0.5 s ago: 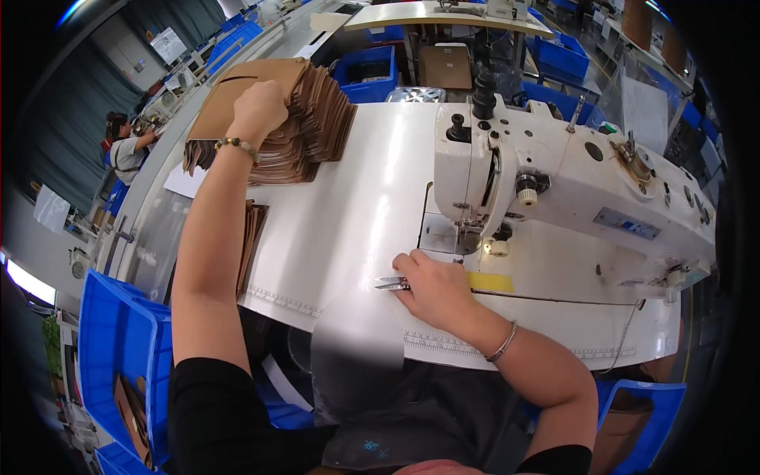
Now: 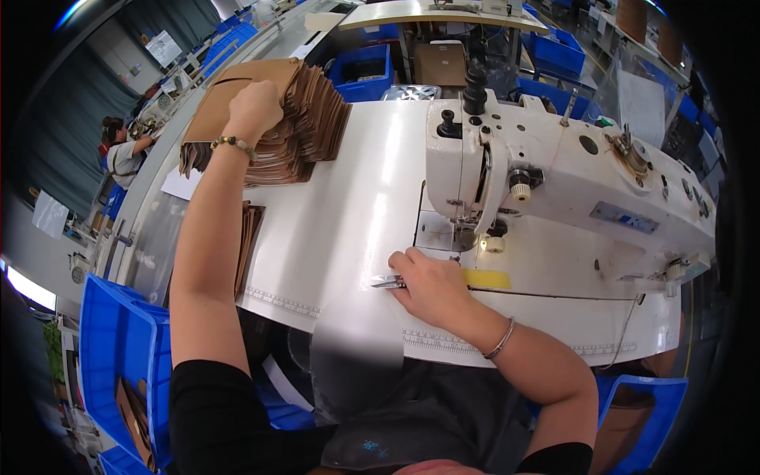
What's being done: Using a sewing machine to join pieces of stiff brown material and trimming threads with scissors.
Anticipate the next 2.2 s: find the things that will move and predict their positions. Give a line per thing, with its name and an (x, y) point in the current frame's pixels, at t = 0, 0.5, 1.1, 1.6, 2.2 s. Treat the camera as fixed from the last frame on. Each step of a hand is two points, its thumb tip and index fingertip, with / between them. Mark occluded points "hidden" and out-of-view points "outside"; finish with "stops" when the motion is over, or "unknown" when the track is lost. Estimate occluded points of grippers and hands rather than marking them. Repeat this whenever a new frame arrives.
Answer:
brown panel with a slot: (235, 97) (229, 100) (295, 239) (322, 255) (376, 249)
small metal thread scissors: (391, 283) (388, 283) (371, 334) (384, 328) (461, 302)
left hand: (268, 107)/(268, 105) (246, 80)/(244, 75) (368, 219)/(370, 203) (297, 306)/(293, 276) (356, 318)/(353, 275)
right hand: (392, 290)/(395, 269) (387, 290)/(397, 270) (388, 312)/(383, 302) (406, 307)/(391, 288) (479, 285)/(469, 269)

